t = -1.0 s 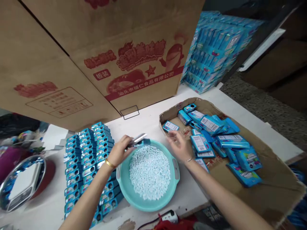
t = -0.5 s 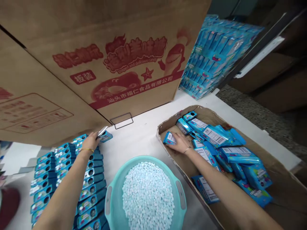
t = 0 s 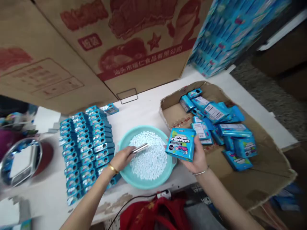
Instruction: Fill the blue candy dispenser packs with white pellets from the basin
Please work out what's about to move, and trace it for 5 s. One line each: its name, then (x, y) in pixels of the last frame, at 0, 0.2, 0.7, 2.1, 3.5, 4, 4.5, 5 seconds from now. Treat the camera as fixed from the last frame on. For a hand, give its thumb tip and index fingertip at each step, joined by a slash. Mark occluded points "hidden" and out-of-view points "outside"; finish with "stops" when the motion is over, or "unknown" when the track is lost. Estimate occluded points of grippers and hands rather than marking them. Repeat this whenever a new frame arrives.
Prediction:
metal scoop: (140, 148) (134, 162) (137, 148) (126, 167) (143, 158) (150, 157) (140, 141) (151, 159)
blue candy dispenser pack: (181, 144) (173, 169) (183, 177) (171, 183) (162, 151) (159, 155) (161, 148) (165, 144)
left hand: (132, 154)/(135, 151) (129, 169)/(133, 164) (133, 160)/(134, 155) (129, 176)/(124, 175) (137, 168)/(140, 159) (143, 164)/(146, 161) (135, 146)/(138, 143) (148, 166)/(151, 159)
right hand: (195, 136)/(178, 133) (183, 158)/(174, 155) (195, 168)/(182, 161) (178, 178)/(175, 172) (167, 157)/(166, 148) (164, 160)/(161, 152) (166, 154)/(167, 146) (168, 152)/(171, 143)

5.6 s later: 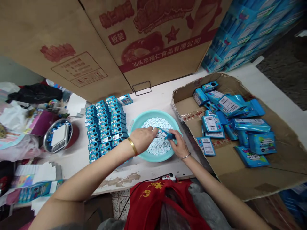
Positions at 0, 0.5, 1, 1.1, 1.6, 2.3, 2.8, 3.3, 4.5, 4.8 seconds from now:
metal scoop: (160, 134) (151, 130) (161, 141) (157, 140) (162, 133) (162, 141) (158, 136) (162, 133) (151, 120) (155, 124)
blue candy dispenser pack: (166, 134) (171, 131) (174, 129) (172, 130) (167, 136) (173, 128) (169, 133) (168, 138) (126, 101) (126, 101)
blue candy dispenser pack: (212, 124) (212, 124) (212, 124) (212, 124) (212, 124) (212, 124) (212, 124) (212, 124) (203, 122) (179, 144)
left hand: (152, 136)/(156, 135) (147, 133)/(150, 132) (156, 147)/(158, 142) (153, 146)/(156, 140) (156, 137)/(157, 138) (158, 146)/(163, 142) (150, 142)/(154, 138) (153, 138)/(156, 133) (143, 123)/(145, 120) (149, 130)/(153, 127)
right hand: (171, 139)/(169, 132) (174, 136)/(174, 129) (175, 135)/(178, 128) (175, 136)/(176, 129) (170, 140)/(168, 133) (173, 135)/(176, 128) (174, 139)/(173, 132) (168, 140)/(168, 134) (201, 124)/(205, 116) (184, 139)/(182, 136)

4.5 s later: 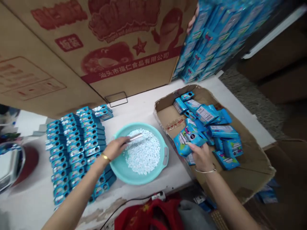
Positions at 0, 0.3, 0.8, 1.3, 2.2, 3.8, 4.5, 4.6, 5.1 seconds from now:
metal scoop: (135, 137) (140, 140) (146, 164) (136, 160) (140, 146) (142, 146) (140, 165) (138, 162) (145, 159)
blue candy dispenser pack: (189, 140) (168, 165) (166, 167) (153, 155) (159, 147) (156, 148) (157, 147) (154, 149) (149, 153)
left hand: (126, 142)/(129, 138) (134, 148)/(138, 143) (144, 169)/(149, 162) (127, 168)/(132, 160) (134, 153)/(138, 148) (135, 153)/(140, 148) (133, 174)/(139, 164) (130, 172)/(138, 163) (135, 166)/(139, 162)
right hand: (188, 143)/(190, 132) (173, 160)/(170, 155) (170, 164)/(170, 157) (154, 160)/(152, 153) (158, 154)/(162, 144) (156, 153)/(159, 145) (157, 154)/(159, 145) (156, 155)/(156, 147) (154, 159)/(150, 151)

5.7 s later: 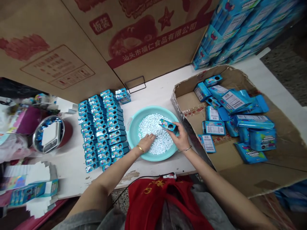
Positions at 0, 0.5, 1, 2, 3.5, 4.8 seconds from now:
metal scoop: (155, 136) (156, 142) (162, 135) (123, 94) (157, 135) (164, 140)
blue candy dispenser pack: (169, 126) (168, 128) (164, 135) (125, 98) (124, 104) (124, 104)
blue candy dispenser pack: (207, 143) (207, 143) (207, 143) (200, 136) (191, 173) (167, 138)
left hand: (150, 142)/(157, 138) (149, 148)/(153, 142) (154, 140)/(157, 139) (124, 100)/(121, 97) (151, 145)/(157, 140) (153, 148)/(160, 145)
right hand: (168, 131)/(172, 124) (169, 133)/(171, 125) (166, 139)/(163, 132) (194, 138)/(204, 134) (193, 167)/(185, 169) (173, 144)/(170, 135)

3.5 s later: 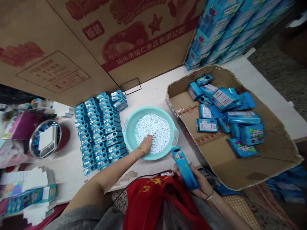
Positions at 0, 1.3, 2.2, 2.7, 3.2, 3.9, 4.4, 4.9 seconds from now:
metal scoop: (153, 135) (158, 138) (157, 133) (152, 139) (154, 134) (152, 128) (154, 140) (150, 132)
blue candy dispenser pack: (184, 168) (162, 136) (169, 127) (171, 128) (159, 133) (163, 128) (167, 126) (161, 128)
left hand: (148, 144)/(153, 139) (147, 146)/(154, 143) (155, 140)/(160, 134) (147, 145)/(151, 138) (144, 142)/(150, 137) (146, 132)/(150, 131) (149, 144)/(155, 142) (140, 134)/(147, 134)
right hand: (186, 163)/(179, 165) (168, 142)/(164, 134) (170, 134)/(173, 128) (173, 134)/(175, 126) (166, 138)/(162, 130) (168, 134)/(168, 126) (169, 132)/(172, 125) (167, 133)/(164, 126)

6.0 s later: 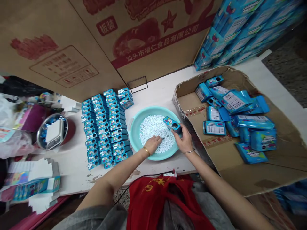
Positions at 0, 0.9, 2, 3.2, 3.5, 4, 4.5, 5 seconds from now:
metal scoop: (162, 139) (159, 133) (162, 141) (154, 137) (152, 136) (150, 136) (155, 134) (132, 136)
blue candy dispenser pack: (172, 125) (165, 129) (171, 127) (167, 132) (158, 136) (126, 106) stops
left hand: (158, 142)/(161, 143) (148, 134)/(153, 136) (155, 143)/(157, 143) (150, 139)/(151, 137) (157, 140)/(158, 128) (124, 106)/(124, 102) (149, 140)/(151, 137) (129, 149)/(129, 143)
right hand: (173, 132)/(177, 124) (171, 136)/(169, 128) (172, 133)/(175, 125) (169, 139)/(170, 132) (162, 142)/(162, 132) (171, 146)/(178, 140) (167, 146)/(167, 145) (169, 152)/(170, 147)

